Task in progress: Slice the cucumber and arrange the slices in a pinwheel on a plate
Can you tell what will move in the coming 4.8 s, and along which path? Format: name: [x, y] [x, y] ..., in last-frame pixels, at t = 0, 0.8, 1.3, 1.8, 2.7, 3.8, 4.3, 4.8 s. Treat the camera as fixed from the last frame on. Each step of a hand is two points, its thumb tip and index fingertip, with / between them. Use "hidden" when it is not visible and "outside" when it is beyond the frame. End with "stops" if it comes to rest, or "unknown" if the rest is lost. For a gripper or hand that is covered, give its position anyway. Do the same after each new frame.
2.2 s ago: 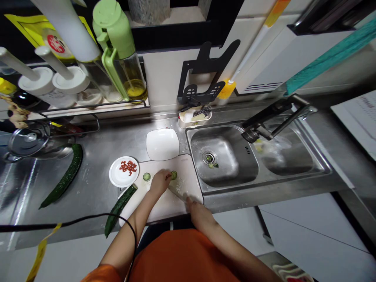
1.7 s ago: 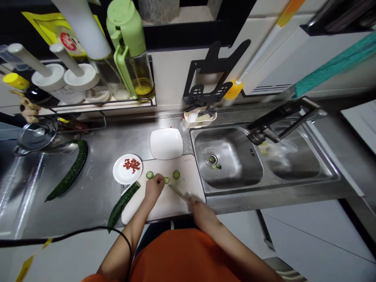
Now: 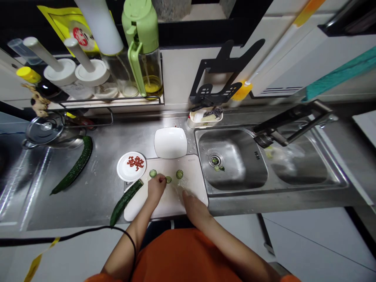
thin round cucumber slice: [169, 179] [156, 173] stops
thin round cucumber slice: [179, 174] [179, 174] [179, 174] [179, 174] [180, 173] [167, 178] stops
left hand: [164, 180]/[166, 179] [155, 174]/[155, 177] [151, 174]/[151, 173] [175, 176]/[176, 172] [179, 176]/[180, 176] [163, 178]/[165, 178] stops
right hand: [191, 199]/[184, 194] [201, 207]/[190, 195] [201, 207]/[190, 194] [200, 206]/[191, 196] [200, 205]/[191, 199] [195, 201]/[187, 196] [192, 199]/[185, 194] unknown

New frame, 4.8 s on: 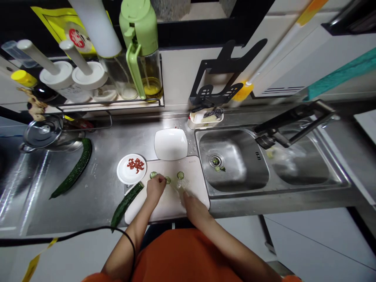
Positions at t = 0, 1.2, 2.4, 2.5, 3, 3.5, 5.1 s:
thin round cucumber slice: [168, 180] [156, 175] stops
thin round cucumber slice: [180, 175] [180, 175] [181, 176] [178, 175] [166, 178] stops
left hand: [164, 179]/[165, 181] [158, 174]/[157, 169] [179, 175]/[180, 174] [176, 174]/[178, 173] [163, 178]/[164, 178] stops

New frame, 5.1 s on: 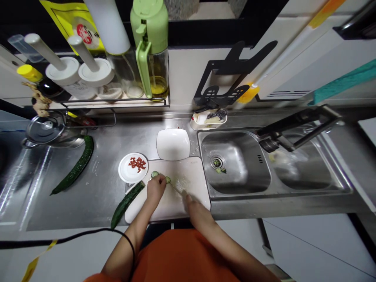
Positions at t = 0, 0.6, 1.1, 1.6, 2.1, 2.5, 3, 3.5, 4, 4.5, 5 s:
kitchen knife with black handle: [183, 193] [184, 194] [187, 196] [207, 185] [209, 184] [208, 186] [207, 191] stops
white rounded square plate: [173, 144] [173, 144] [173, 144] [173, 144] [173, 144] [173, 144] [173, 144] [174, 144] [173, 145] [176, 152] [179, 177]
thin round cucumber slice: [167, 180] [156, 174] stops
left hand: [164, 179]/[166, 180] [153, 175]/[154, 176] [152, 175]/[152, 171] [156, 176]/[156, 171] [156, 177]/[156, 173] [155, 177]/[156, 173] [158, 169]/[157, 163] [162, 156]/[159, 152] [161, 155]/[160, 154] [161, 165]/[161, 163] [164, 191]/[163, 191]
right hand: [196, 207]/[186, 193] [196, 206]/[187, 195] [195, 207]/[187, 195] [209, 206]/[205, 189] [206, 198]/[205, 185] [203, 197]/[202, 184] [199, 186]/[200, 177] [189, 151]/[189, 150] [190, 151]/[188, 148] [195, 161]/[192, 156] [200, 186]/[196, 179]

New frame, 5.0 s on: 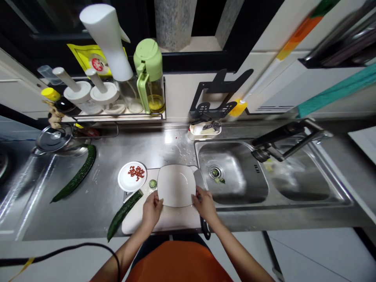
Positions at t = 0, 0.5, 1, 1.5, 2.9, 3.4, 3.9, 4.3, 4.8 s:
thin round cucumber slice: [153, 184] [153, 184] [153, 184] [153, 184] [153, 184] [153, 184] [152, 185] [158, 188] [170, 194]
left hand: [161, 199]/[160, 200] [162, 202]/[161, 201] [160, 200]/[159, 196] [151, 186]/[150, 183] [150, 185]/[152, 184] [148, 186]/[149, 186] [146, 188]/[147, 188] [158, 189]/[157, 188] [169, 193]/[168, 192]
right hand: [196, 195]/[193, 188] [195, 198]/[194, 194] [195, 199]/[194, 195] [194, 200]/[195, 193] [194, 200]/[195, 193] [194, 198]/[195, 192] [191, 198]/[191, 190] [177, 195]/[174, 191] [174, 192]/[172, 194]

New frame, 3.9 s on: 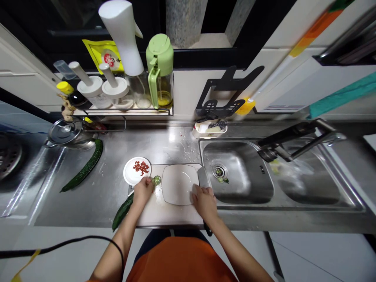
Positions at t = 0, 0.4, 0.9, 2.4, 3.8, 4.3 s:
thin round cucumber slice: [157, 180] [162, 183] [174, 189] [181, 169] stops
left hand: [151, 183]/[152, 183] [162, 183]/[162, 183] [173, 188]/[172, 187] [179, 168]/[180, 167] [179, 172]/[181, 168] [166, 175]/[168, 169]
right hand: [195, 194]/[195, 187] [181, 190]/[178, 187] [178, 188]/[176, 189] [186, 174]/[183, 174] [185, 182]/[181, 175] [187, 184]/[182, 177]

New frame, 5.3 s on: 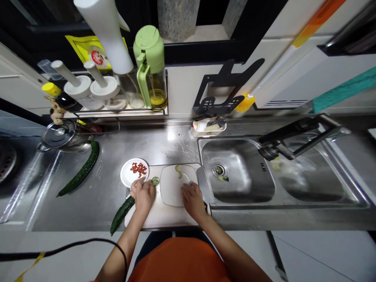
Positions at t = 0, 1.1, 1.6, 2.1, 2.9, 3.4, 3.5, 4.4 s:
thin round cucumber slice: [155, 181] [173, 185] [177, 182] [179, 171] stops
left hand: [152, 185]/[152, 184] [171, 179]/[174, 186] [175, 181]/[174, 179] [174, 174]/[175, 174] [176, 172]/[176, 171] [175, 173]/[176, 171] [175, 173]/[177, 173] [154, 183]/[153, 178]
right hand: [185, 193]/[181, 189] [176, 186]/[175, 186] [181, 184]/[180, 185] [184, 171]/[182, 173] [182, 168]/[182, 170] [183, 169]/[182, 170] [183, 169]/[183, 170] [186, 183]/[185, 184]

